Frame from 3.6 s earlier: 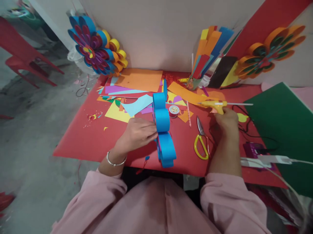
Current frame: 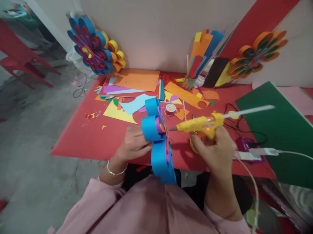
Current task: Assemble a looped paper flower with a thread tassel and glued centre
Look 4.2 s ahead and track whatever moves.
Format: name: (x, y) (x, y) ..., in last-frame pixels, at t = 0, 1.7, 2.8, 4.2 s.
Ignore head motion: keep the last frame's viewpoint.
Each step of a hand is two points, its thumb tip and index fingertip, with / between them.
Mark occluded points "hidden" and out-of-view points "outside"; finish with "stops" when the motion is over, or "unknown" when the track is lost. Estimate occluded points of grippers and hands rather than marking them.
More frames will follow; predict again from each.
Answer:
blue looped paper flower: (159, 139) (164, 128) (169, 133) (171, 140)
yellow hot glue gun: (204, 125) (203, 104) stops
left hand: (158, 143)/(161, 140) (163, 132)/(162, 131) (165, 130)/(166, 130) (167, 138)/(167, 136)
right hand: (192, 132)/(203, 135) (171, 126)/(167, 127) (171, 128)/(169, 129) (173, 134)/(171, 137)

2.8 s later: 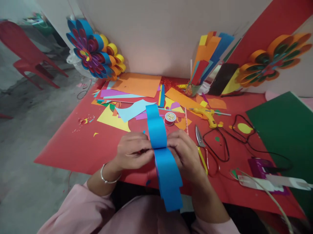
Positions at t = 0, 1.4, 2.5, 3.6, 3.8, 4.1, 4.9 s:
blue looped paper flower: (162, 153) (163, 164) (163, 165) (164, 164) stops
left hand: (158, 149)/(158, 150) (159, 160)/(159, 158) (160, 158)/(156, 159) (162, 160)/(155, 158) (161, 156)/(154, 157) (161, 155)/(155, 156) (160, 154)/(154, 157)
right hand: (165, 145)/(162, 148) (166, 157)/(164, 159) (164, 152)/(164, 158) (168, 151)/(171, 159) stops

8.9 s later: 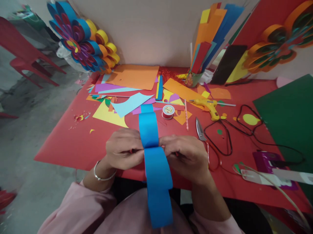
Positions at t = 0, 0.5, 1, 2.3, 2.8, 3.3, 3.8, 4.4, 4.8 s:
blue looped paper flower: (155, 161) (155, 161) (154, 161) hidden hidden (124, 144) (130, 142) (128, 139) (126, 137)
length of red thread: hidden hidden hidden (154, 147) (151, 144) (155, 136) (127, 114) (129, 162) (117, 228)
right hand: (160, 149)/(162, 160) (160, 150)/(162, 161) (161, 149)/(162, 161) (166, 144)/(163, 141) (153, 144)/(151, 145) (178, 122)/(179, 117) unknown

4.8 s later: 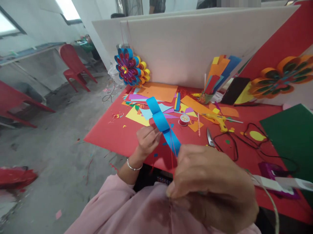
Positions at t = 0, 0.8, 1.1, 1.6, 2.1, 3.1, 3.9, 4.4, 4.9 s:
blue looped paper flower: (163, 126) (169, 131) (169, 135) (176, 140) (177, 142) (183, 141) (183, 142) (179, 139) (179, 138)
length of red thread: (173, 153) (157, 160) (159, 161) (173, 168) (181, 170) hidden hidden hidden hidden
left hand: (160, 133)/(161, 136) (168, 138)/(170, 130) (167, 141)/(169, 135) (173, 149)/(174, 135) (172, 149)/(175, 139) (178, 147)/(176, 161) (179, 149)/(178, 153) (176, 147)/(168, 155) (176, 147)/(172, 155)
right hand: (173, 199)/(167, 203) (145, 198)/(134, 194) (157, 184)/(147, 180) (169, 188)/(164, 189) (192, 193)/(190, 197) (184, 165)/(192, 157) (181, 157)/(181, 158) (179, 156)/(179, 156) (180, 156)/(179, 156)

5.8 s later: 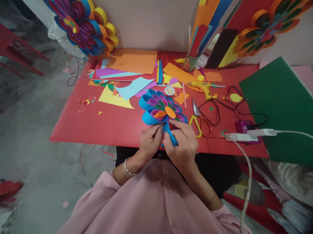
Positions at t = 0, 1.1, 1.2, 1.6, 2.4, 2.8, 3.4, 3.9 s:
blue looped paper flower: (164, 114) (157, 108) (157, 106) (165, 104) (169, 107) (172, 112) (176, 108) (174, 109)
length of red thread: hidden hidden hidden (164, 140) (166, 127) (166, 129) (173, 131) (176, 136)
left hand: (162, 127)/(166, 123) (159, 129)/(164, 124) (156, 126)/(160, 123) (160, 123)/(163, 123) (171, 122)/(161, 126) (165, 122)/(163, 127) (174, 134)/(171, 137) (170, 139)/(174, 140)
right hand: (168, 132)/(167, 134) (167, 126)/(165, 127) (166, 126)/(165, 127) (173, 125)/(172, 127) (183, 123)/(181, 126) (185, 128)/(183, 130) stops

